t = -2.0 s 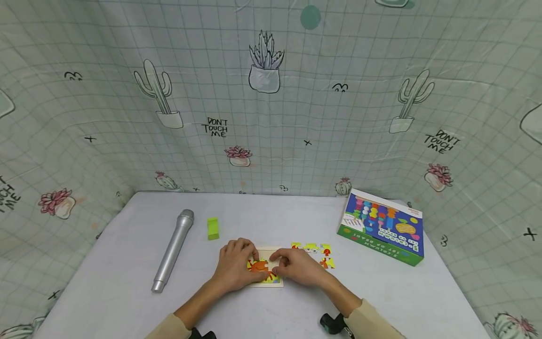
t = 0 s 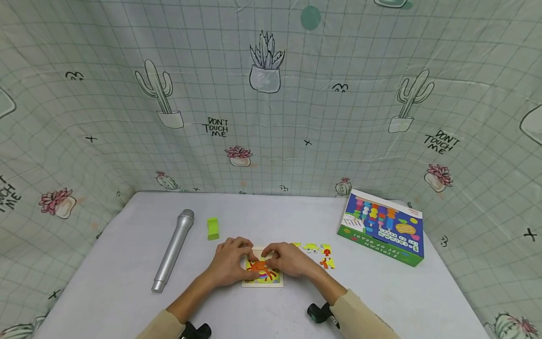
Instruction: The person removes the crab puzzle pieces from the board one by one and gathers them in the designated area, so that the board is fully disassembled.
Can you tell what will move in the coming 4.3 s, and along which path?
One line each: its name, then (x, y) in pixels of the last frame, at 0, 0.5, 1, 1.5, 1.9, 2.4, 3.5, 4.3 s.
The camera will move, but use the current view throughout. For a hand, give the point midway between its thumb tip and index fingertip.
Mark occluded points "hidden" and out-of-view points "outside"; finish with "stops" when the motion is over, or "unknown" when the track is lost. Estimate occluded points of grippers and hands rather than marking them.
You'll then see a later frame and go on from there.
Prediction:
orange crab body puzzle piece: (261, 266) (261, 267) (261, 266) (262, 267) (261, 266) (262, 265) (288, 268) (314, 266)
right hand: (267, 259) (267, 259) (267, 258) (266, 258) (266, 258) (266, 257) (291, 258) (313, 256)

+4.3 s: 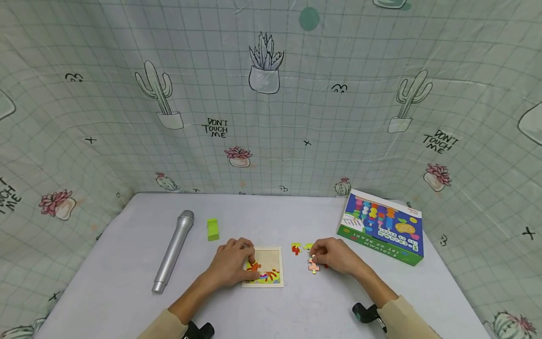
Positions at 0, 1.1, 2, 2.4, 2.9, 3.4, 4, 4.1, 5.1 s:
right hand: (313, 256) (313, 254) (314, 254) (313, 255) (311, 260) (310, 260) (310, 261) (309, 260) (261, 264)

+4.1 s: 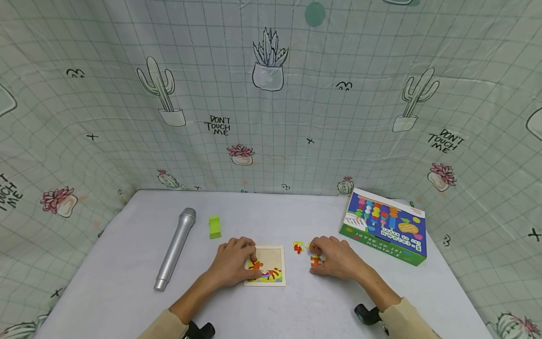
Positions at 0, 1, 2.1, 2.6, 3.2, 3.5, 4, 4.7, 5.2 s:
yellow-orange crab side puzzle piece: (254, 265) (254, 265) (254, 265) (255, 265) (255, 264) (274, 260) (295, 261) (299, 262) (301, 261)
right hand: (311, 259) (263, 262) (262, 262) (262, 262) (263, 260) (281, 255) (300, 256) (305, 256) (305, 255)

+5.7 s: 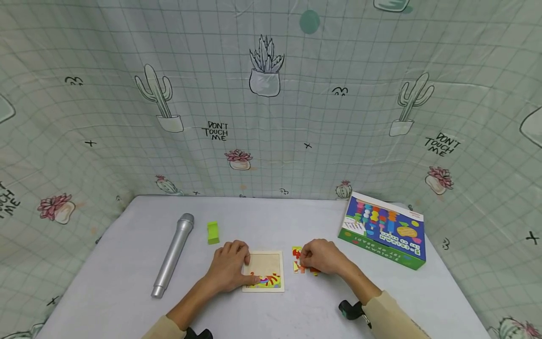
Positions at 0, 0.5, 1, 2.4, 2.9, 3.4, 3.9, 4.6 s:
striped crab legs corner puzzle piece: (275, 281) (275, 281) (275, 281) (274, 281) (275, 281) (274, 280) (275, 281) (307, 274)
left hand: (256, 270) (256, 270) (255, 271) (267, 278) stops
right hand: (303, 261) (302, 261) (301, 260) (277, 276) (278, 274) (277, 273) (278, 273) (310, 264)

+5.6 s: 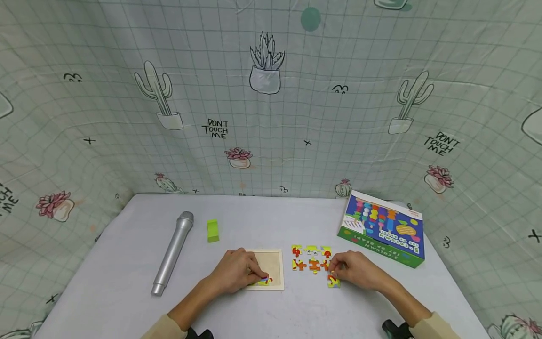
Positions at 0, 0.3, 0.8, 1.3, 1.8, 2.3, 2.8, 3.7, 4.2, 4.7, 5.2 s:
left hand: (267, 276) (267, 276) (267, 276) (267, 276) (263, 275) (259, 276) stops
right hand: (333, 271) (332, 270) (332, 270) (332, 271) (318, 270) (270, 280) (268, 278) (270, 275) (269, 274) (271, 274) (274, 271)

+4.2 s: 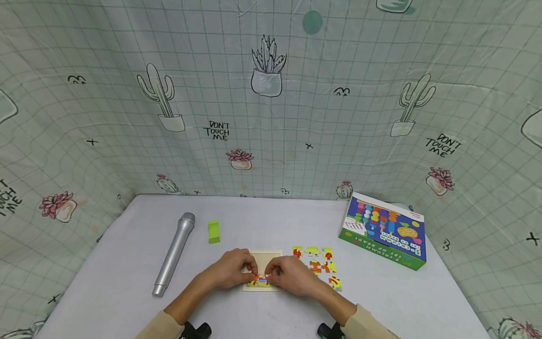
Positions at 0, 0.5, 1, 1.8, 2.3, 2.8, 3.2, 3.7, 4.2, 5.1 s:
yellow and purple edge puzzle piece: (263, 282) (263, 282) (267, 280) (315, 282) (318, 284) stops
right hand: (270, 276) (272, 276) (276, 273) (318, 273) (319, 276) (320, 275) (321, 277) (317, 275) (279, 281) (259, 279)

